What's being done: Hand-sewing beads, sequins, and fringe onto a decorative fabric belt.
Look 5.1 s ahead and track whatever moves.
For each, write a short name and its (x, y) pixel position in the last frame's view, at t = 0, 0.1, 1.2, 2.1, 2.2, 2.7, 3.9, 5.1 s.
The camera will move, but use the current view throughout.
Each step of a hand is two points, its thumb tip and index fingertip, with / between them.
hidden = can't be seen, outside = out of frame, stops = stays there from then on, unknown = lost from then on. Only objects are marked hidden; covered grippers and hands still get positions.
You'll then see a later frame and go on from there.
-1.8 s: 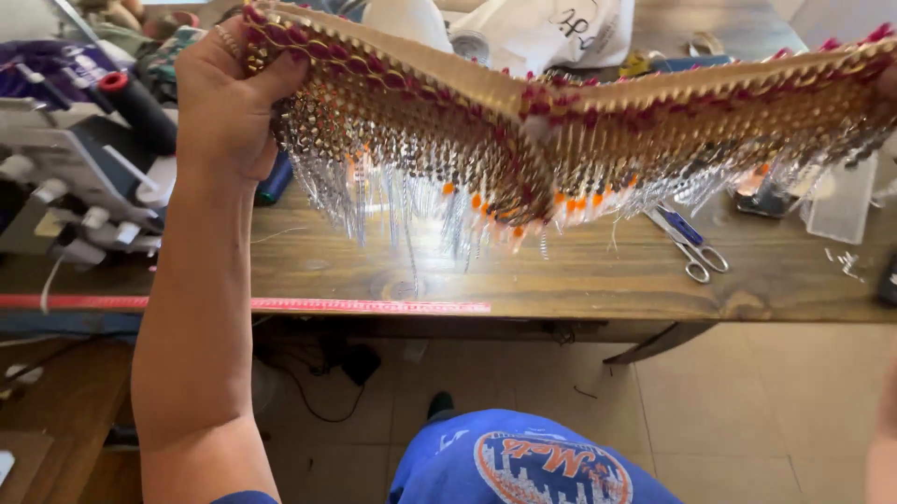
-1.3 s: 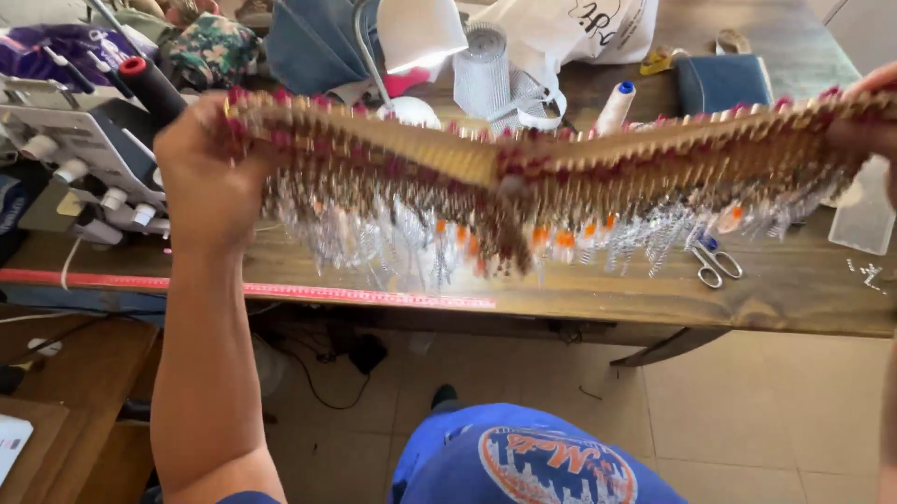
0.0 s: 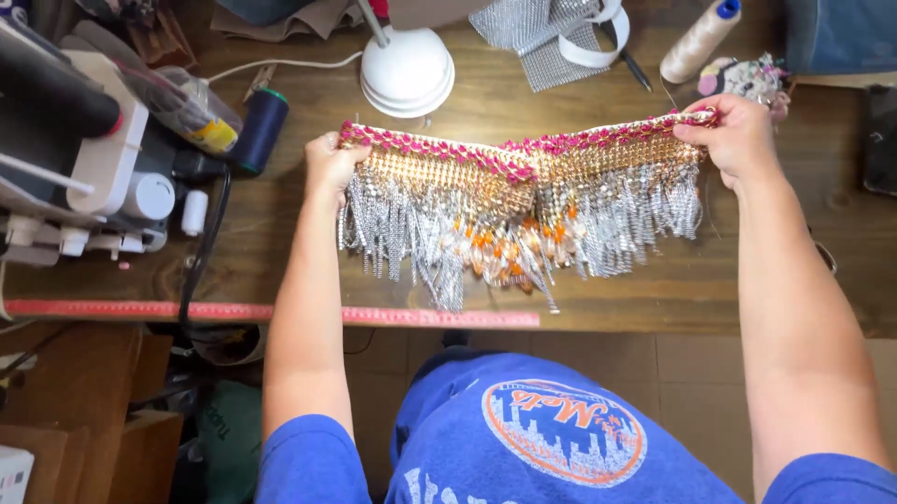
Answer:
beaded fringe belt: (521, 203) (524, 202) (504, 185) (511, 172) (510, 174) (516, 183) (522, 184) (529, 182)
left hand: (370, 149)/(362, 144) (377, 145)/(345, 134) (491, 169)/(496, 151) (477, 154)/(490, 147) (474, 159)/(492, 153) (500, 157)/(501, 146) (518, 212)/(497, 197) (533, 224)/(526, 208)
right hand: (672, 132)/(684, 111) (661, 126)/(669, 103) (523, 184)/(518, 179) (482, 196)/(480, 189) (485, 194)/(483, 185) (538, 165)/(540, 163) (542, 171)/(555, 164) (546, 165)/(561, 157)

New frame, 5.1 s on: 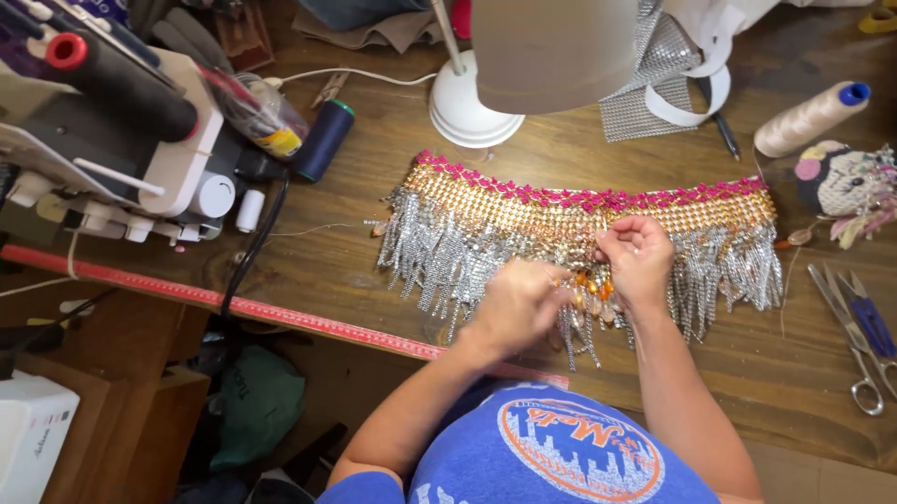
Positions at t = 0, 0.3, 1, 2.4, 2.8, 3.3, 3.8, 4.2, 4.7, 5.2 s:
beaded fringe belt: (577, 246) (572, 242) (537, 240) (529, 235) (536, 238) (534, 238) (539, 238) (547, 237) (551, 232) (555, 244)
left hand: (573, 296)/(569, 276) (482, 206)/(491, 164) (501, 203)/(503, 186) (516, 202)/(519, 196) (514, 199)/(522, 198) (506, 221)/(516, 208) (506, 223)/(508, 220) (512, 230)/(544, 201) (517, 224)/(554, 193) (530, 223)/(545, 195)
right hand: (599, 229)/(617, 223) (581, 218)/(619, 201) (538, 206)/(540, 202) (524, 207)/(528, 200) (544, 215)/(546, 190) (537, 222)/(536, 213) (524, 250)/(525, 238) (522, 270)/(519, 256) (514, 256)/(512, 239) (576, 234)/(587, 216)

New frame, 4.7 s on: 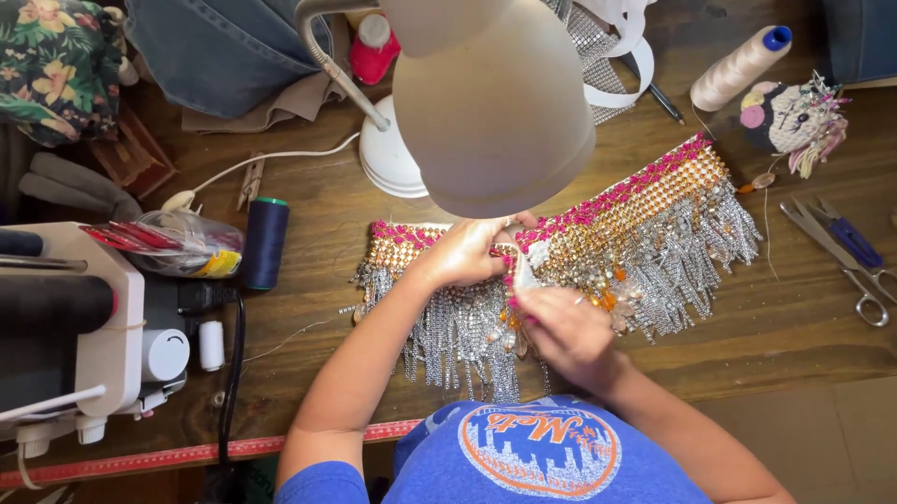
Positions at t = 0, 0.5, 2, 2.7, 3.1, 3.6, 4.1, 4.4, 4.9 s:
beaded fringe belt: (549, 272) (554, 276) (556, 268) (558, 261) stops
black pen with white cap: (657, 95) (657, 95) (657, 95) (655, 97) (705, 104) (643, 278) (621, 273) (619, 269) (608, 274)
left hand: (507, 268)/(534, 224) (522, 264)/(524, 225) (569, 234)/(558, 214) (566, 236)/(561, 215) (566, 232)/(563, 189) (557, 238)/(552, 213) (560, 235)/(553, 208) (558, 239)/(553, 195) (560, 228)/(564, 209)
right hand: (522, 312)/(517, 300) (571, 260)/(577, 239) (577, 251)/(585, 242) (656, 129)/(665, 126) (700, 188)/(700, 167) (596, 240)/(599, 232) (572, 238)/(590, 222) stops

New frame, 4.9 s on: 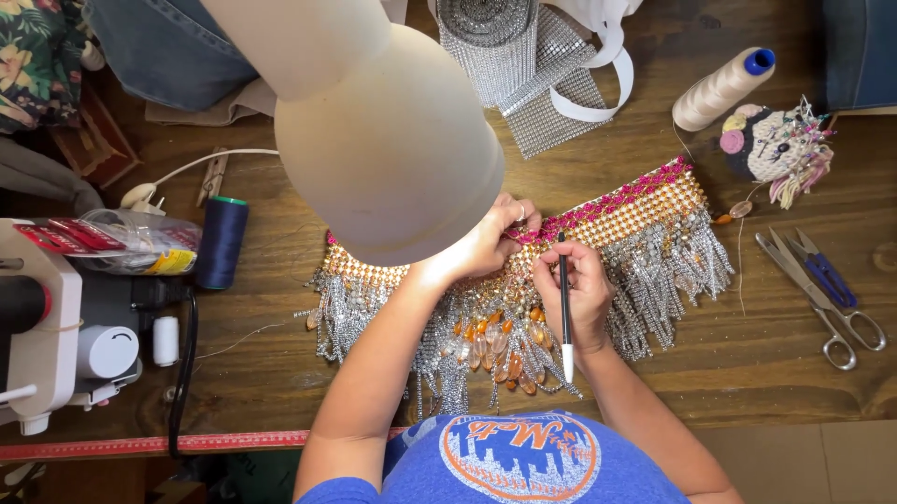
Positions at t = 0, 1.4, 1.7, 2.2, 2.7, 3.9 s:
beaded fringe belt: (519, 280) (525, 274) (527, 275) (521, 278) (512, 289) (497, 299)
black pen with white cap: (565, 305) (635, 186) (630, 193) (573, 188) (585, 165) (585, 165)
left hand: (522, 251)/(527, 232) (521, 245)/(520, 240) (519, 247)/(520, 219) (521, 258)/(520, 232) (511, 265)/(494, 226) (485, 274)/(480, 265)
right hand: (539, 261)/(554, 248) (565, 217)/(577, 207) (560, 214)/(574, 214) (598, 187)/(595, 173) (534, 232)/(532, 220) (521, 274)/(530, 249)

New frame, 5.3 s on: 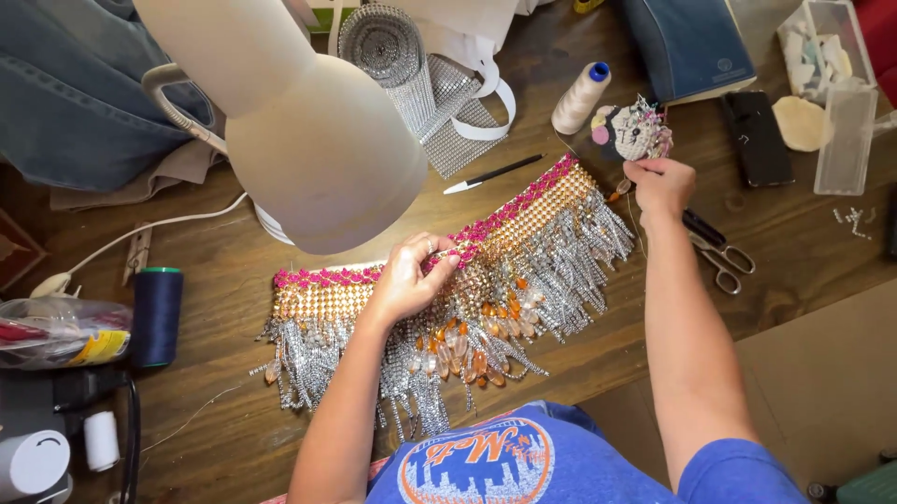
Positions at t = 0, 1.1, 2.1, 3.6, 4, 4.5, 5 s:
needle with beige thread: hidden (648, 124) (650, 121) (670, 99) (708, 76) (668, 51) (563, 161)
left hand: (452, 256)/(456, 253) (457, 254)/(454, 253) (457, 256)/(453, 257) (456, 255)/(452, 251) (455, 252)/(455, 251) (516, 307)/(530, 300) (487, 351)/(470, 341)
right hand: (627, 163)/(637, 162) (644, 126)/(651, 131) (654, 124)/(653, 122) (684, 104)/(681, 105) (731, 73)/(730, 76) (695, 40)/(689, 57) (582, 163)/(581, 165)

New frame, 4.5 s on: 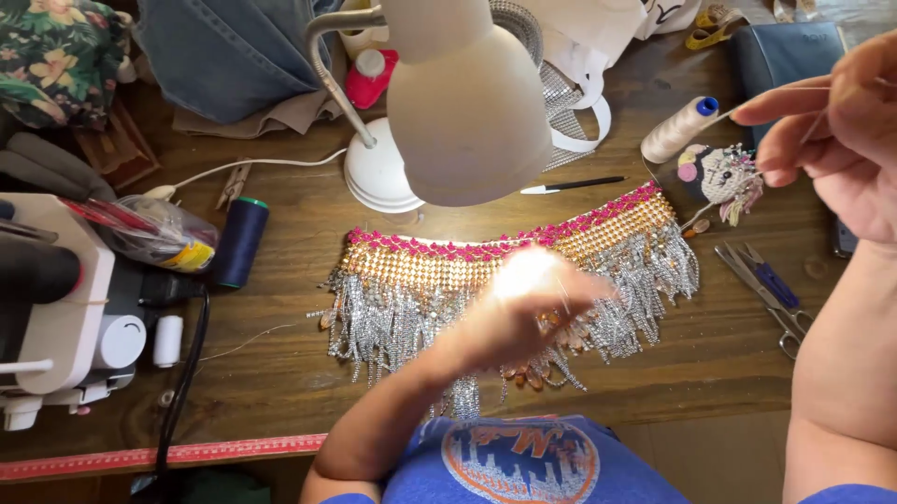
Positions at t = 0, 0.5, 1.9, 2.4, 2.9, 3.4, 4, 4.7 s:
needle with beige thread: (813, 90) (699, 166) (729, 127) (622, 267) (671, 329) (711, 289) (617, 313) (748, 287)
left hand: (594, 305)/(615, 298) (561, 337)/(545, 324) (554, 332)/(555, 334) (419, 269)/(426, 273) (450, 269)/(449, 260) (462, 293)/(449, 299) (437, 319)/(425, 317) (471, 345)/(456, 361)
right hand: (845, 84)/(833, 99) (720, 170)/(717, 173) (742, 116)/(743, 107) (619, 272)/(615, 269) (665, 377)/(665, 352) (716, 332)/(717, 312) (619, 324)/(615, 310) (732, 314)/(712, 312)

